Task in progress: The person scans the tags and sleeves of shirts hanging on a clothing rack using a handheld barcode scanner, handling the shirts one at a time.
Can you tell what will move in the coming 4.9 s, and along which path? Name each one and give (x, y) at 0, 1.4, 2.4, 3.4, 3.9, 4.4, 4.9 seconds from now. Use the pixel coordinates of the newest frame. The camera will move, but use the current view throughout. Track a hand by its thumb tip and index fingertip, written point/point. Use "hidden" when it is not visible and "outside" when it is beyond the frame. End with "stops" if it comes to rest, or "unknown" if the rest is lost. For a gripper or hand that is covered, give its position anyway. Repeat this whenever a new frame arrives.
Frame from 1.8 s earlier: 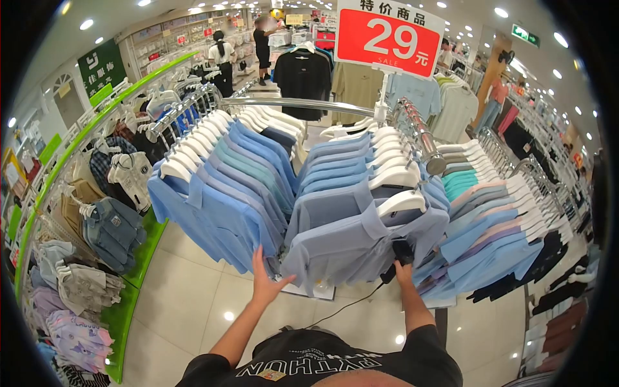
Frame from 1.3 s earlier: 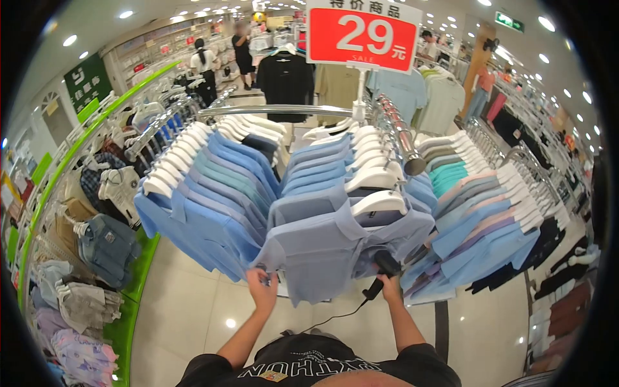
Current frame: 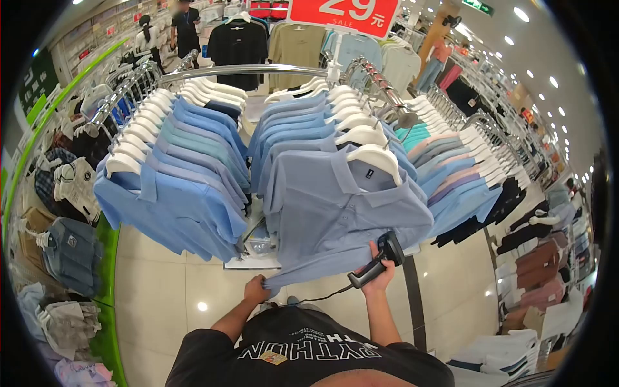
black handheld barcode scanner: (384, 255) (335, 286) (309, 270) (328, 232) (319, 229) (297, 271) (294, 265)
gray-blue polo shirt on white hanger: (340, 215) (331, 214) (330, 212) (328, 208) (337, 211) (330, 218) (328, 217)
navy and white hang tags: hidden (284, 272) hidden (312, 246) (297, 246) (275, 228) (268, 229)
left hand: (268, 289)/(264, 281) (281, 262)/(282, 256) (293, 268)/(297, 266) (262, 226)/(267, 218) (291, 237)/(278, 214) (274, 223)/(255, 204) (269, 227)/(250, 205)
right hand: (386, 261)/(381, 243) (317, 291)/(318, 289) (294, 285)/(299, 276) (327, 246)/(306, 235) (310, 243)/(295, 236) (283, 294)/(289, 287) (280, 287)/(285, 280)

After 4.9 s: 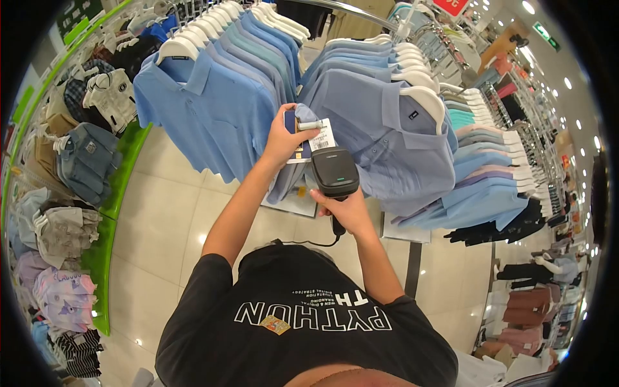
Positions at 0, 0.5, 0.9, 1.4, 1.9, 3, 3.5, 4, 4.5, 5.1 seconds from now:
black handheld barcode scanner: (335, 173) (359, 172) (347, 177) (331, 183) (324, 186) (387, 197) (442, 195) (457, 151) stops
gray-blue polo shirt on white hanger: (377, 140) (377, 139) (376, 138) (373, 140) (373, 138) (382, 148) (390, 150) (398, 141) (396, 141) (382, 148)
navy and white hang tags: (314, 135) (298, 141) (299, 134) (306, 139) (311, 137) (319, 186) hidden hidden hidden hidden
left hand: (318, 131)/(303, 108) (301, 112)/(310, 108) (300, 107)/(302, 106) (307, 117)/(303, 112) (307, 113)/(302, 112) (334, 171)/(329, 165) (346, 133)/(344, 129) (377, 96)/(379, 82) (369, 83)/(364, 84) (318, 140)/(311, 137)
right hand: (313, 192)/(319, 189) (340, 176)/(341, 172) (325, 192)/(325, 181) (309, 203)/(317, 199) (304, 206)/(313, 205) (354, 204)/(364, 190) (424, 191)/(435, 182) (443, 150)/(451, 143) (450, 145)/(457, 139) (448, 150)/(455, 144)

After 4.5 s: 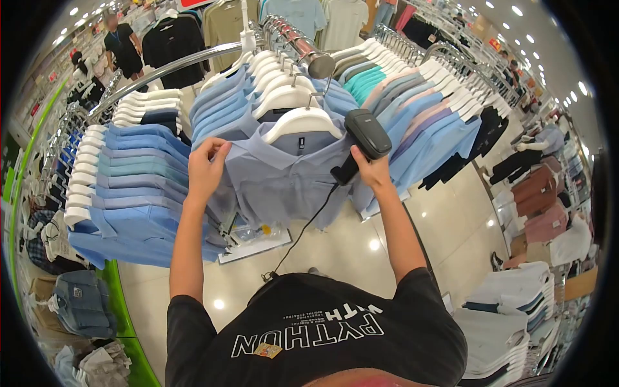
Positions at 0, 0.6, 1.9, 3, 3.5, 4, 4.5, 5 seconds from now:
black handheld barcode scanner: (366, 136) (367, 140) (270, 254) (286, 231) (294, 225) (307, 209) (302, 212) (287, 241)
gray-blue polo shirt on white hanger: (290, 182) (286, 189) (285, 185) (280, 187) (277, 187) (275, 193) (253, 200) (262, 194)
left hand: (228, 144)/(225, 146) (227, 216)/(221, 214) (257, 254)/(253, 246) (245, 270)/(231, 278) (218, 270)/(228, 260) (183, 259)/(200, 240) (163, 287)/(185, 252) (206, 277)/(199, 272)
right hand: (351, 147)/(357, 133) (353, 153)/(359, 139) (265, 278)/(262, 252) (287, 260)/(274, 242) (292, 257)/(282, 233) (313, 224)/(297, 207) (314, 230)/(298, 209) (277, 252)/(274, 236)

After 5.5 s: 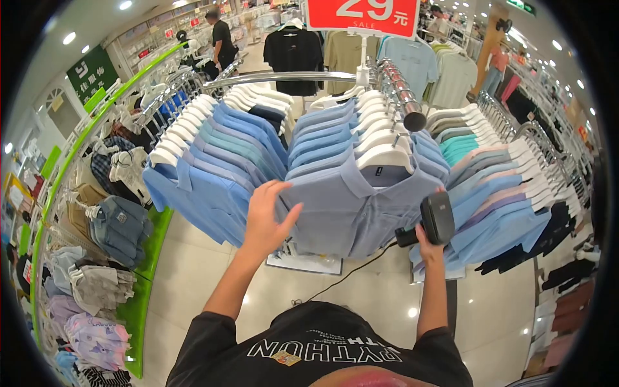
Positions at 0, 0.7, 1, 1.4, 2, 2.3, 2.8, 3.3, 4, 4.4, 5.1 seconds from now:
black handheld barcode scanner: (434, 220) (427, 193) (431, 195) (434, 197) (433, 199) (434, 200) (434, 200) (431, 209) (439, 216) (455, 240) (390, 291)
gray-blue polo shirt on white hanger: (358, 211) (370, 212) (377, 211) (382, 211) (382, 209) (382, 209) (380, 212) (366, 219) (359, 231) (367, 225) (359, 217)
left hand: (296, 206)/(287, 184) (330, 178)/(320, 173) (333, 178)/(322, 175) (338, 179)/(325, 177) (335, 177)/(324, 177) (335, 178)/(324, 178) (335, 180)/(325, 180) (328, 184)/(318, 186) (326, 186)/(314, 182) (326, 179)/(316, 173) (363, 306)/(370, 281)
right hand: (417, 223)/(430, 203) (414, 202)/(426, 182) (417, 201)/(429, 181) (422, 199)/(433, 178) (421, 194)/(436, 178) (421, 196)/(437, 180) (422, 202)/(434, 184) (416, 211)/(427, 196) (426, 227)/(437, 209) (445, 242)/(447, 236) (393, 281)/(387, 275)

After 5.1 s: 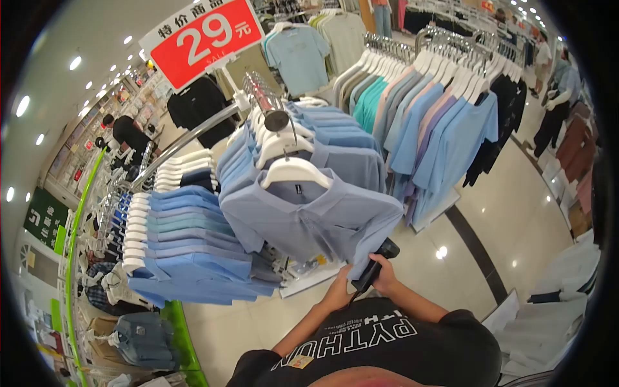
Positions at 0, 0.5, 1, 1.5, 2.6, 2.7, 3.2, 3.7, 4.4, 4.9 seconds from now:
black handheld barcode scanner: (375, 264) (381, 264) (396, 258) (395, 251) (366, 275) (370, 270) (397, 260) (400, 254) (406, 245) (399, 236)
gray-blue polo shirt on white hanger: (308, 220) (306, 222) (325, 217) (332, 216) (327, 227) (329, 227) (336, 226) (333, 222) (322, 211) (324, 215)
left hand: (361, 290)/(354, 266) (343, 278)/(346, 269) (351, 275)/(350, 267) (351, 275)/(353, 271) (345, 276)/(343, 269) (349, 278)/(348, 268) (368, 293)/(361, 283) (374, 270)/(368, 273) (358, 242)/(360, 238) (363, 273)/(368, 259)
right hand: (372, 254)/(364, 252) (378, 256)/(367, 254) (391, 256)/(384, 250) (390, 251)/(381, 247) (349, 294)/(356, 272) (354, 290)/(359, 272) (381, 279)/(380, 257) (374, 272)/(383, 250) (381, 268)/(385, 257) (388, 263)/(380, 239)

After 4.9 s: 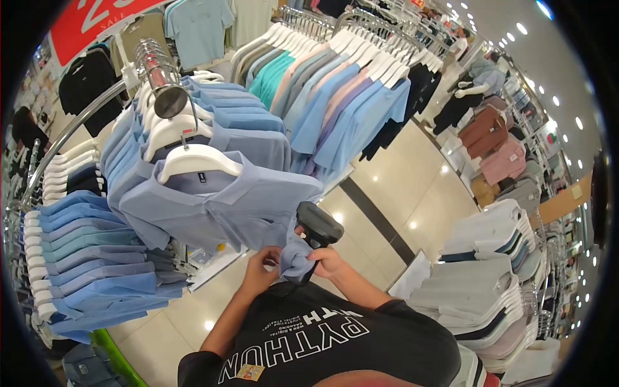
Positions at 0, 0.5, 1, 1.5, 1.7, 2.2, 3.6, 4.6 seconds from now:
black handheld barcode scanner: (317, 227) (313, 231) (314, 237) (321, 235) (320, 235) (325, 231) (355, 218) (234, 174)
gray-blue polo shirt on white hanger: (227, 211) (219, 211) (220, 212) (222, 211) (223, 212) (224, 217) (236, 215) (194, 218)
left hand: (281, 267)/(282, 252) (271, 270)/(272, 261) (276, 273)/(274, 270) (236, 252)/(246, 245) (231, 251)/(242, 243) (214, 249)/(233, 236) (248, 255)/(249, 253) (150, 192)/(131, 162)
right hand: (311, 258)/(296, 232) (299, 259)/(293, 233) (300, 266)/(294, 241) (311, 259)/(303, 235) (317, 258)/(305, 235) (324, 254)/(311, 231) (326, 236)/(338, 218) (226, 194)/(219, 143)

